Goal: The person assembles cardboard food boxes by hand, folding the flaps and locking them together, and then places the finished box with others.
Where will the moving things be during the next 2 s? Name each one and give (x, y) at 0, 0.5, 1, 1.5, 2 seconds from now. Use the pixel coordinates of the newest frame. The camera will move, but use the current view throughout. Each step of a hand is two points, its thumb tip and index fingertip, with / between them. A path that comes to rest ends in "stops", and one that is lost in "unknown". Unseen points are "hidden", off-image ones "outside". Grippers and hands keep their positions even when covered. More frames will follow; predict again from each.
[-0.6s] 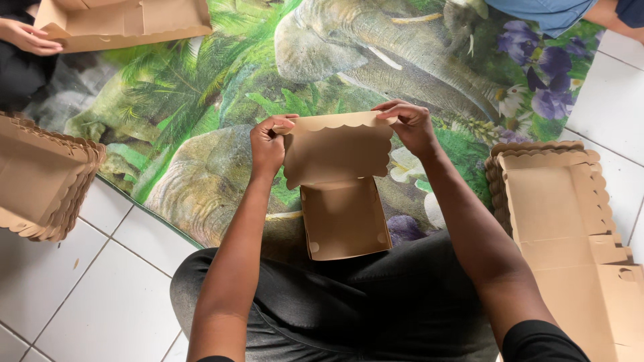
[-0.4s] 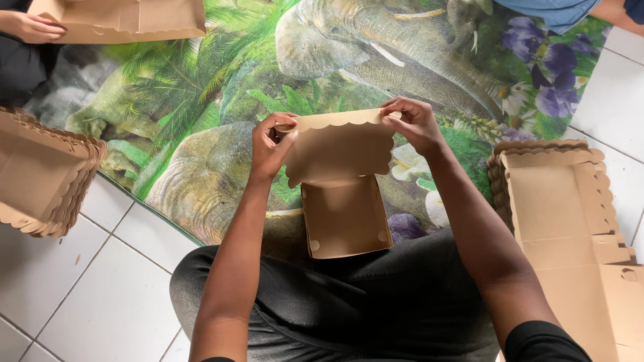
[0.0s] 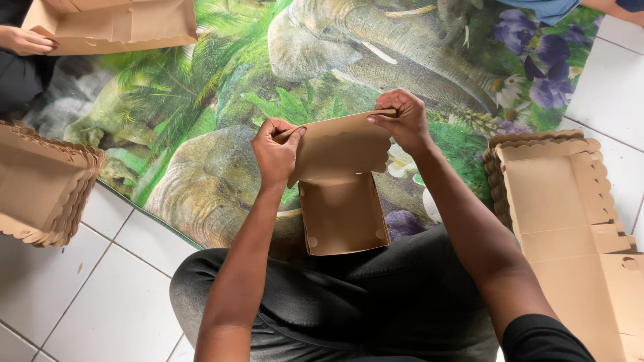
left hand: (303, 129)/(291, 129) (383, 152)/(371, 150) (402, 114)/(377, 122) (367, 103)/(368, 99) (368, 126)/(370, 123)
right hand: (367, 120)/(377, 101) (384, 129)/(403, 88) (382, 121)/(387, 117) (380, 124)/(383, 118) (380, 118)/(388, 107)

